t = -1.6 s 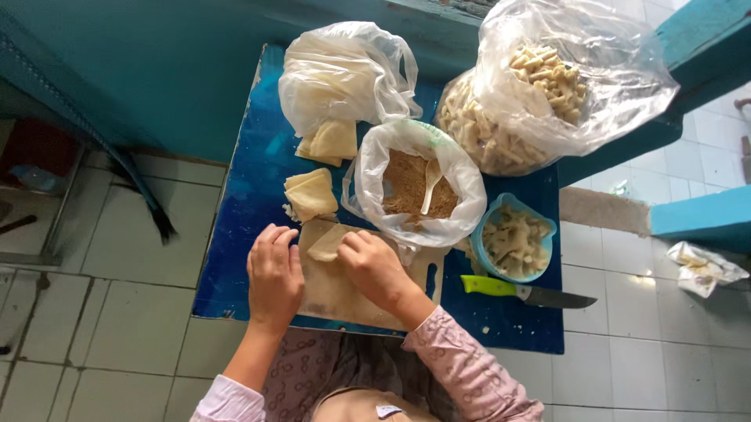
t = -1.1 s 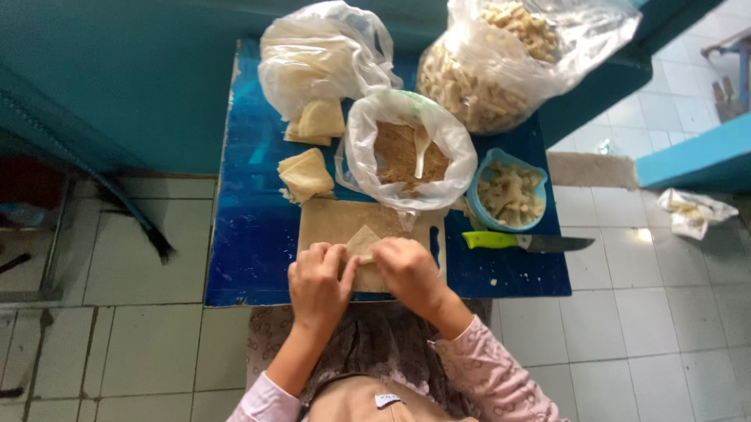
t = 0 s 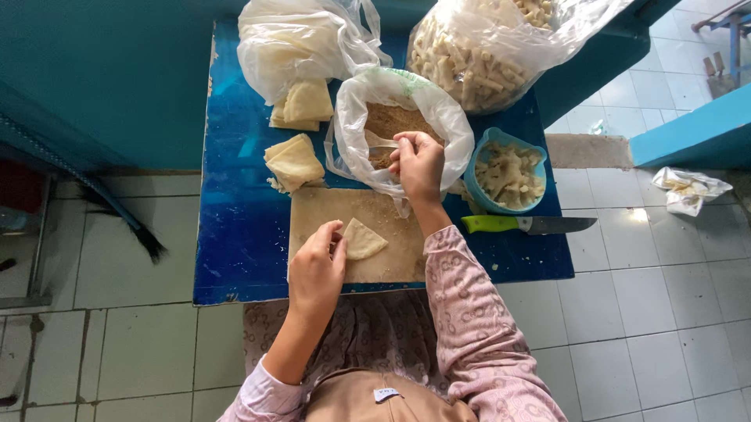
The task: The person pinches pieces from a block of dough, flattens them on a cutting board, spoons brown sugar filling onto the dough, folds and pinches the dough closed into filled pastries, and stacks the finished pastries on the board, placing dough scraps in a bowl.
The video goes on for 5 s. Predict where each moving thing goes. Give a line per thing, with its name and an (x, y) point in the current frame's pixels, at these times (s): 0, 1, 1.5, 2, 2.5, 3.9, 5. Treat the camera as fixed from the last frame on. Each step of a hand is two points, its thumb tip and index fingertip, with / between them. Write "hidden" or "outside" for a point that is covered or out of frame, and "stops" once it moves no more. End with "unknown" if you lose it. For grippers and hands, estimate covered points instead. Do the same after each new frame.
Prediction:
translucent plastic spoon: (380, 142) (365, 218) (363, 213) (392, 108) stops
thin triangular dough wrapper: (361, 240) (348, 216) (342, 212) (347, 215) (344, 215) (342, 211) (341, 218)
left hand: (343, 241)/(338, 224) (334, 226)/(325, 207) (332, 221)/(323, 200) (341, 221)/(335, 213) (341, 225)/(336, 219) (340, 220)/(335, 217) (331, 237)/(332, 226)
right hand: (399, 131)/(393, 132) (391, 221)/(386, 218) (390, 221)/(386, 214) (399, 137)/(404, 128) (360, 211)/(359, 206) (349, 219)/(352, 213) (349, 230)/(349, 222)

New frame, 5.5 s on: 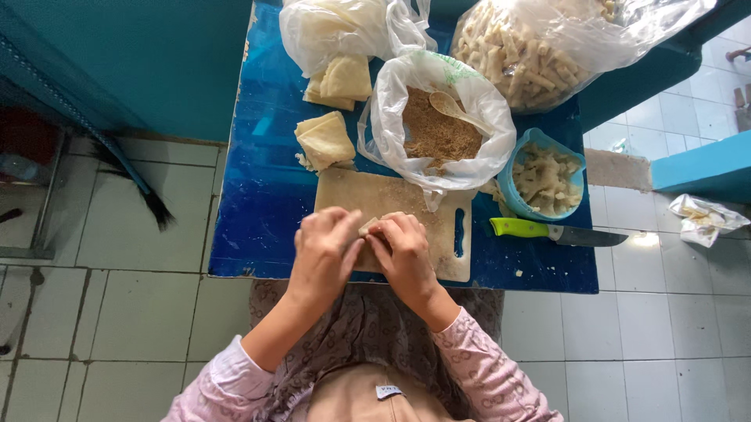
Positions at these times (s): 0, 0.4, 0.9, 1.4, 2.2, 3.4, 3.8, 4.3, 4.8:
small stack of dough wrappers: (325, 140) (325, 140) (325, 140) (325, 140) (325, 140) (335, 203) (320, 212) (325, 224) (322, 221)
left hand: (353, 243)/(356, 211) (361, 236)/(370, 217) (357, 245)/(371, 219) (283, 196)/(251, 165) (286, 196)/(255, 160) (316, 203)/(344, 176) (289, 199)/(315, 182) (331, 218)/(336, 204) (339, 226)/(335, 204)
right hand: (372, 238)/(373, 229) (376, 236)/(377, 225) (380, 236)/(383, 216) (375, 230)/(379, 199) (506, 21)/(494, 20) (337, 217)/(336, 210) (378, 198)/(371, 195) (366, 216)/(359, 216) (360, 224)/(354, 224)

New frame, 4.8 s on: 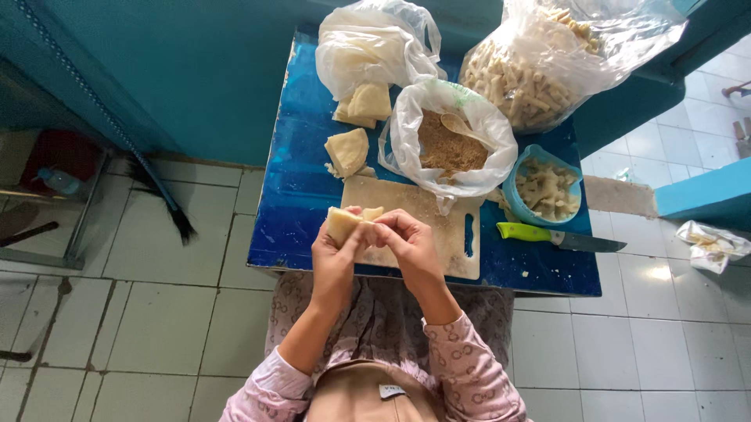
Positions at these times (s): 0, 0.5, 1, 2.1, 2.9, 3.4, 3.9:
small stack of dough wrappers: (345, 225) (332, 249) (346, 245) (325, 229) (329, 233) (338, 236) (373, 248)
thin triangular dough wrapper: (372, 216) (402, 216) (376, 236) (380, 197) stops
torn dough wrapper: hidden hidden hidden hidden (361, 224) (382, 242) (453, 227)
left hand: (362, 226)/(358, 209) (334, 236)/(350, 228) (360, 236)/(367, 233) (340, 225)/(332, 207) (338, 229)/(337, 209) (362, 238)/(350, 215) (335, 232)/(379, 214)
right hand: (379, 226)/(374, 227) (416, 218)/(412, 212) (388, 223)/(377, 220) (379, 222)/(379, 219) (361, 232)/(365, 222) (396, 234)/(391, 227) (386, 259)/(391, 246)

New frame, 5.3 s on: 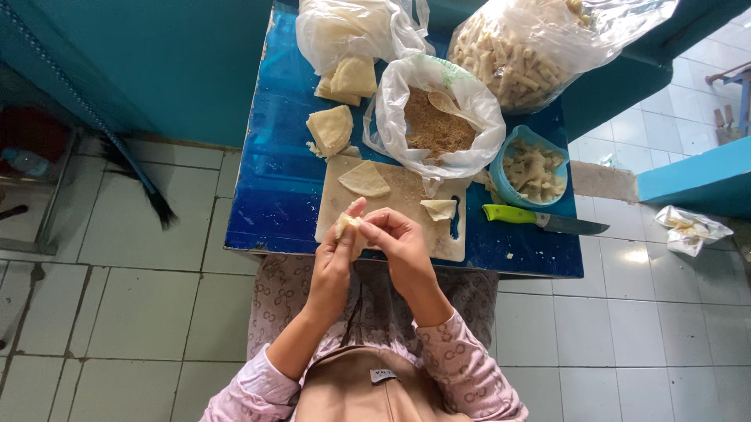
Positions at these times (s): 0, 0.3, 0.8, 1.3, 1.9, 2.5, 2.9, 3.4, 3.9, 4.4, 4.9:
small stack of dough wrappers: (350, 232) (344, 230) (343, 225) (313, 228) (337, 221) (341, 181) (329, 212) (345, 234) (350, 252) (336, 236) (335, 213)
thin triangular dough wrapper: hidden hidden hidden (387, 214) (368, 230) (360, 191) stops
left hand: (349, 228)/(361, 206) (348, 226)/(352, 204) (343, 225)/(354, 200) (321, 216)/(331, 215) (359, 223)/(358, 222) (356, 185)/(337, 185) (300, 194)/(332, 178) (325, 221)/(349, 206) (342, 232)/(351, 226) (354, 236)/(350, 225) (351, 214)/(345, 206)
right hand: (366, 225)/(362, 224) (378, 226)/(369, 223) (359, 230)/(353, 227) (397, 213)/(392, 211) (379, 217)/(374, 216) (374, 179)/(375, 175) (357, 194)/(356, 189) (378, 222)/(371, 219) (377, 236)/(380, 232) (378, 232)/(373, 227) (387, 211)/(387, 208)

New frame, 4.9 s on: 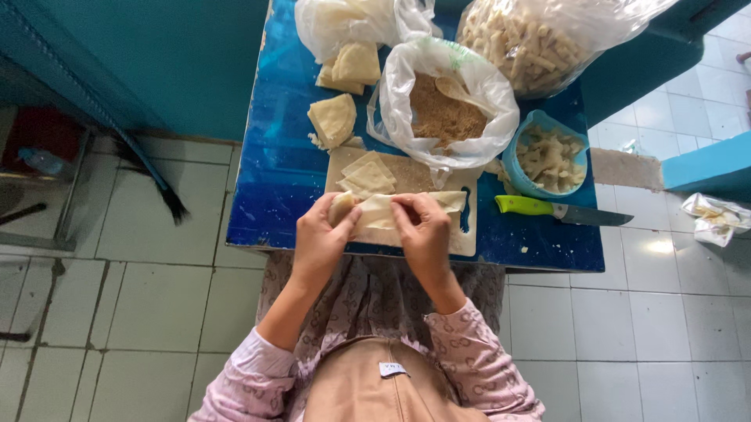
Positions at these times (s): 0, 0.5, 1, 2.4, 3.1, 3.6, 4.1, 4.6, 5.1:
small stack of dough wrappers: (341, 207) (379, 226) (356, 231) (355, 233) (384, 234) (387, 225) (372, 241) (353, 225) (347, 237)
torn dough wrapper: (377, 212) (453, 203) stops
torn dough wrapper: hidden hidden (383, 226) (454, 183) stops
left hand: (357, 208)/(351, 200) (336, 204)/(385, 192) (346, 218)/(359, 198) (333, 219)/(348, 209) (340, 216)/(385, 199) (367, 232)/(389, 203) (355, 228)/(370, 213) (352, 229)/(365, 221) (362, 237)/(364, 225)
right hand: (395, 205)/(395, 201) (408, 219)/(413, 215) (399, 222)/(390, 222) (460, 184)/(465, 176) (408, 221)/(416, 207) (387, 242)/(389, 240) (403, 231)/(396, 231) (361, 261)/(358, 256) (379, 234)/(380, 233)

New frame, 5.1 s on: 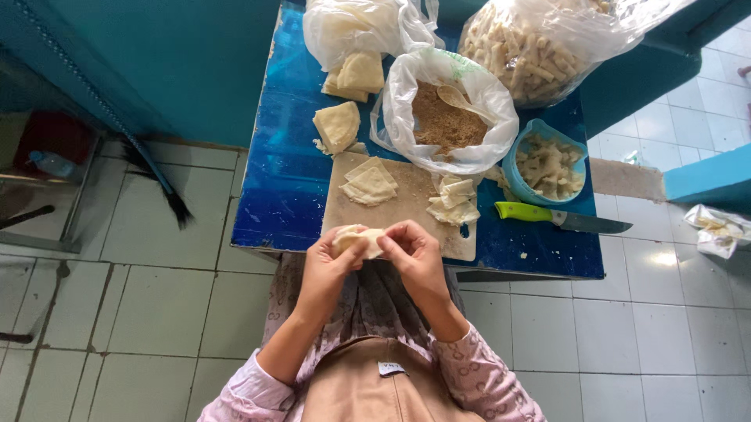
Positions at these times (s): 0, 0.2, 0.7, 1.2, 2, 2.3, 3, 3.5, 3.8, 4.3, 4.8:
small stack of dough wrappers: (349, 241) (344, 229) (321, 193) (357, 228) (342, 231) (345, 225) (317, 209) (366, 225) (365, 239) (366, 227) (360, 221)
thin triangular dough wrapper: (372, 243) (372, 228) (365, 200) (370, 194) stops
thin triangular dough wrapper: hidden hidden hidden hidden (368, 228) (372, 231) (364, 208) stops
left hand: (363, 242)/(365, 230) (358, 231)/(357, 224) (321, 186)/(331, 183) (344, 225)/(360, 199) (346, 229)/(353, 219) (356, 229)/(355, 221) (321, 207)/(328, 202) (352, 221)/(354, 205) (357, 229)/(354, 223) (351, 224)/(344, 202) (325, 214)/(322, 206)
right hand: (380, 239)/(381, 238) (387, 227)/(388, 223) (378, 196)/(382, 195) (362, 228)/(363, 226) (384, 232)/(379, 217) (387, 225)/(383, 219) (370, 204)/(389, 195) (381, 225)/(381, 221) (391, 218)/(382, 208) (382, 226)/(383, 221) (428, 226)/(438, 201)

